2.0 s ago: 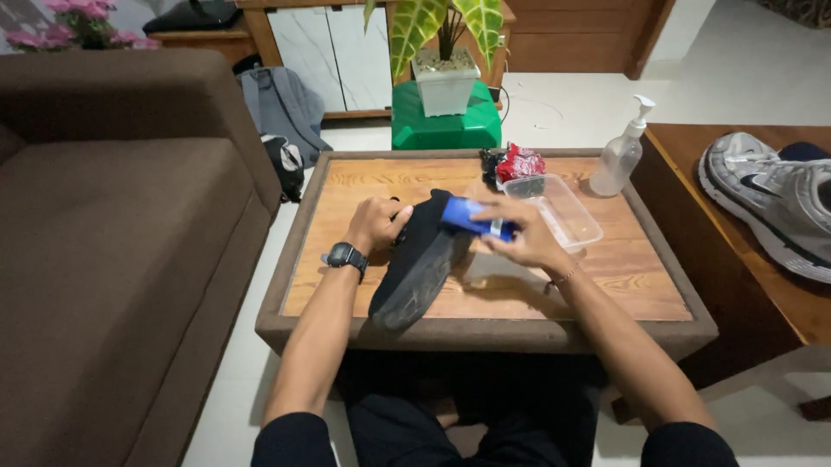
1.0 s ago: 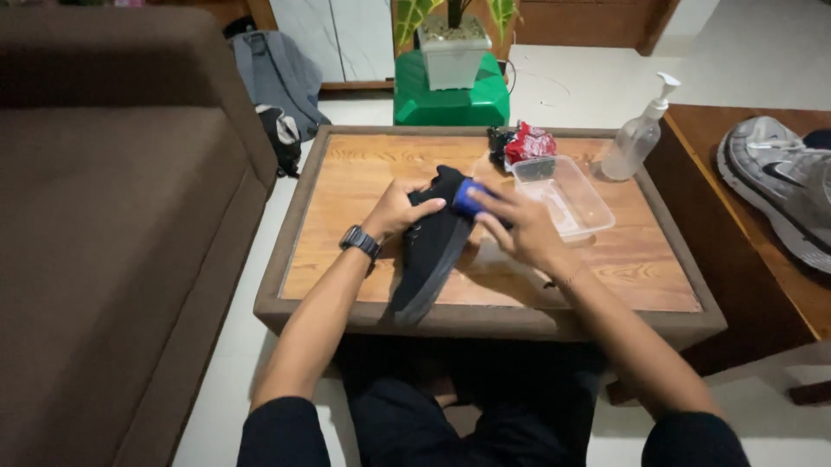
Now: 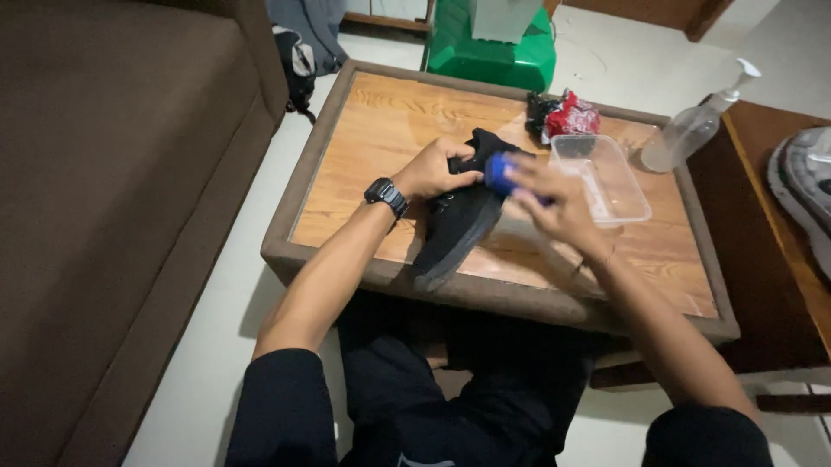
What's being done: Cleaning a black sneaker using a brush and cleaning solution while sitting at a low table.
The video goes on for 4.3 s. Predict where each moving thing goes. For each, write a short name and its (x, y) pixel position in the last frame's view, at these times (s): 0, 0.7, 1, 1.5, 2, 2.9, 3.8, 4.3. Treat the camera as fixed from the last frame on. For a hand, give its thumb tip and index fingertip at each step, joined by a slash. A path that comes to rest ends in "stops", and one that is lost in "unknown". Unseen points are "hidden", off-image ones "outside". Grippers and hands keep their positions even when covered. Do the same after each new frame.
blue shoe brush: (506, 176) (583, 164) (585, 135) (547, 166) (557, 164) (548, 166) (548, 156) (547, 170)
left hand: (480, 177)/(453, 174) (476, 150)/(455, 164) (466, 147)/(444, 159) (455, 132)/(436, 149) (439, 138)/(420, 152) (429, 140)/(422, 154) stops
right hand: (511, 194)/(502, 171) (576, 174)/(580, 156) (585, 151)/(584, 130) (547, 186)/(540, 155) (554, 185)/(552, 160) (555, 182)/(546, 159) (555, 176)/(559, 157) (558, 186)/(562, 165)

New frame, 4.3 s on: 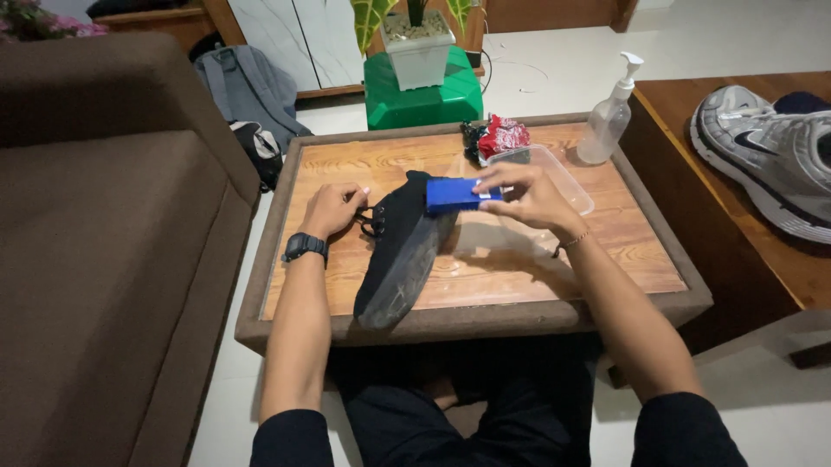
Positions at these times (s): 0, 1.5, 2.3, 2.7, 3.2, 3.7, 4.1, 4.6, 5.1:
blue shoe brush: (464, 195) (468, 178) (468, 189) (466, 179) (466, 183) (465, 193) (472, 173) (468, 183) (463, 194)
right hand: (478, 207)/(475, 188) (478, 197)/(479, 179) (481, 206)/(479, 191) (481, 192)/(471, 183) (481, 194)/(472, 188) (481, 203)/(473, 193) (484, 188)/(476, 177) (481, 196)/(473, 189) (481, 201)/(472, 195)

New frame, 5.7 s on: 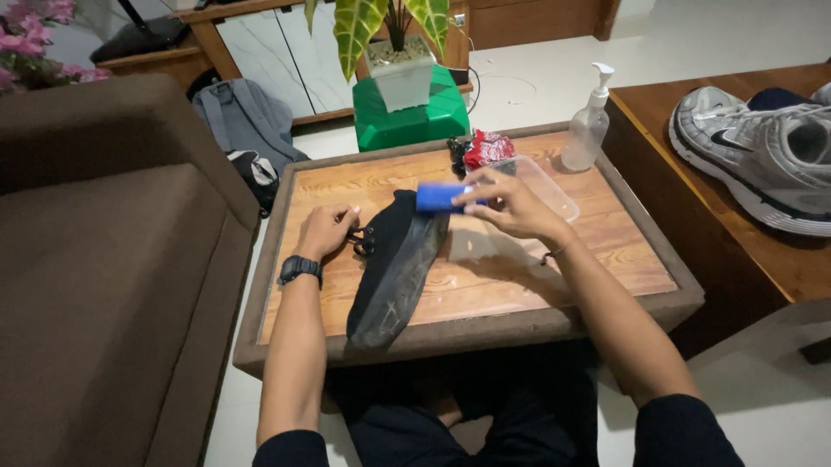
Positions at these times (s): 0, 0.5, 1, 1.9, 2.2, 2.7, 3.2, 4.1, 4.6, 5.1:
blue shoe brush: (451, 198) (447, 210) (449, 198) (441, 215) (448, 199) (446, 198) (447, 203) (437, 232) (435, 233) (443, 209)
right hand: (466, 210)/(454, 201) (465, 218)/(452, 213) (465, 207)/(452, 203) (463, 220)/(449, 215) (462, 215)/(452, 203) (466, 216)/(451, 203) (460, 221)/(450, 207) (460, 242)/(452, 227) (458, 244)/(449, 230) (464, 224)/(457, 216)

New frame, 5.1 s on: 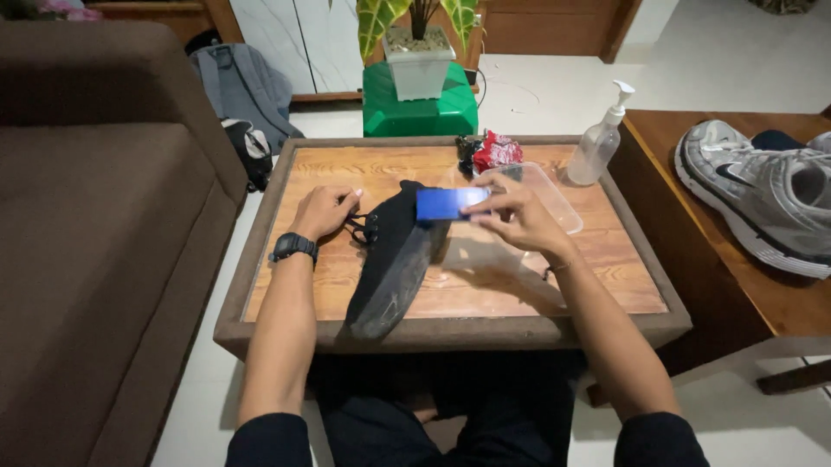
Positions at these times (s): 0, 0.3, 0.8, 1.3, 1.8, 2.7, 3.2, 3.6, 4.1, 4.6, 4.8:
blue shoe brush: (453, 204) (455, 189) (462, 185) (459, 179) (462, 187) (465, 196) (467, 198) (523, 174) (496, 167) (455, 191) (455, 196)
right hand: (471, 221)/(466, 213) (469, 206)/(462, 194) (475, 198)/(464, 186) (480, 187)/(468, 178) (488, 192)/(476, 182) (485, 208)/(477, 198) (488, 212)/(478, 196) (524, 204)/(518, 150) (502, 190)/(496, 162) (466, 208)/(452, 193) (465, 213)/(455, 196)

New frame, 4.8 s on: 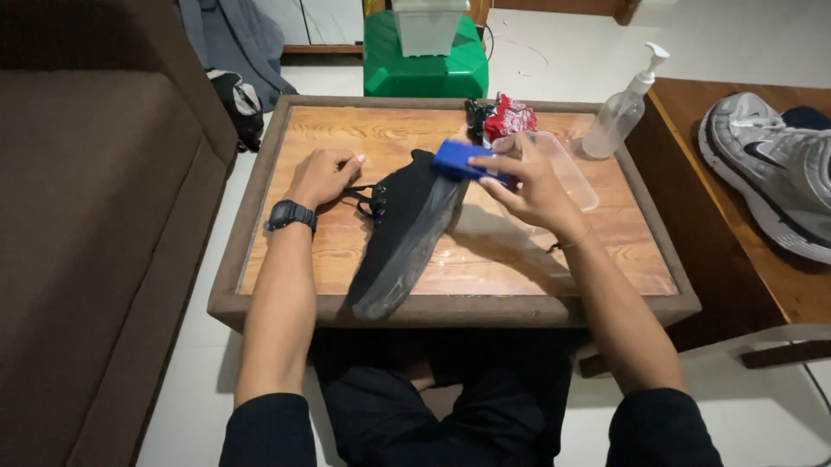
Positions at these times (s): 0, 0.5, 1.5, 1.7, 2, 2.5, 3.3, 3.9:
blue shoe brush: (471, 162) (463, 172) (445, 201) (437, 226) (435, 236) (444, 218) (439, 209) (463, 178)
right hand: (482, 181)/(471, 162) (473, 191)/(469, 171) (469, 225)/(460, 208) (459, 252)/(448, 232) (455, 264)/(442, 238) (457, 241)/(447, 199) (456, 231)/(439, 202) (475, 202)/(466, 181)

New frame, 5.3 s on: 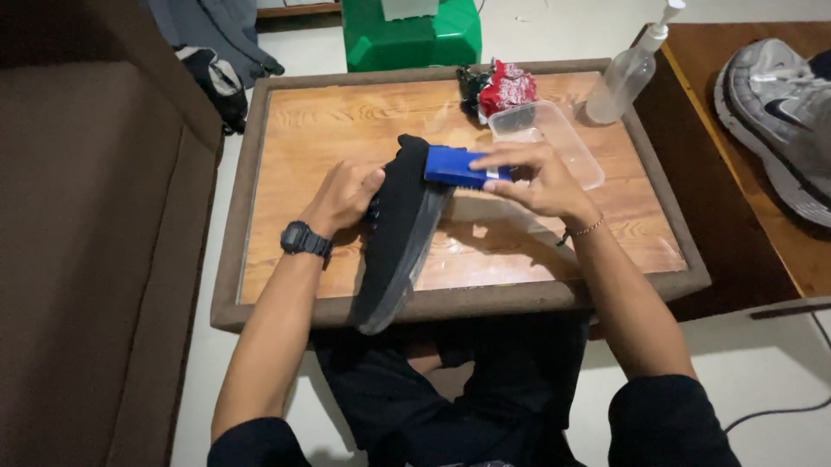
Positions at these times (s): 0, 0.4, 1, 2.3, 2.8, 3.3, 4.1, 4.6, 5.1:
blue shoe brush: (465, 167) (470, 155) (482, 144) (477, 157) (479, 155) (479, 157) (480, 169) (479, 158) (481, 156)
right hand: (482, 186)/(472, 166) (482, 170)/(475, 153) (492, 162)/(487, 140) (482, 177)/(476, 156) (485, 175)/(479, 154) (485, 179)/(479, 158) (494, 184)/(485, 163) (489, 182)/(483, 161) (485, 178)/(484, 158)

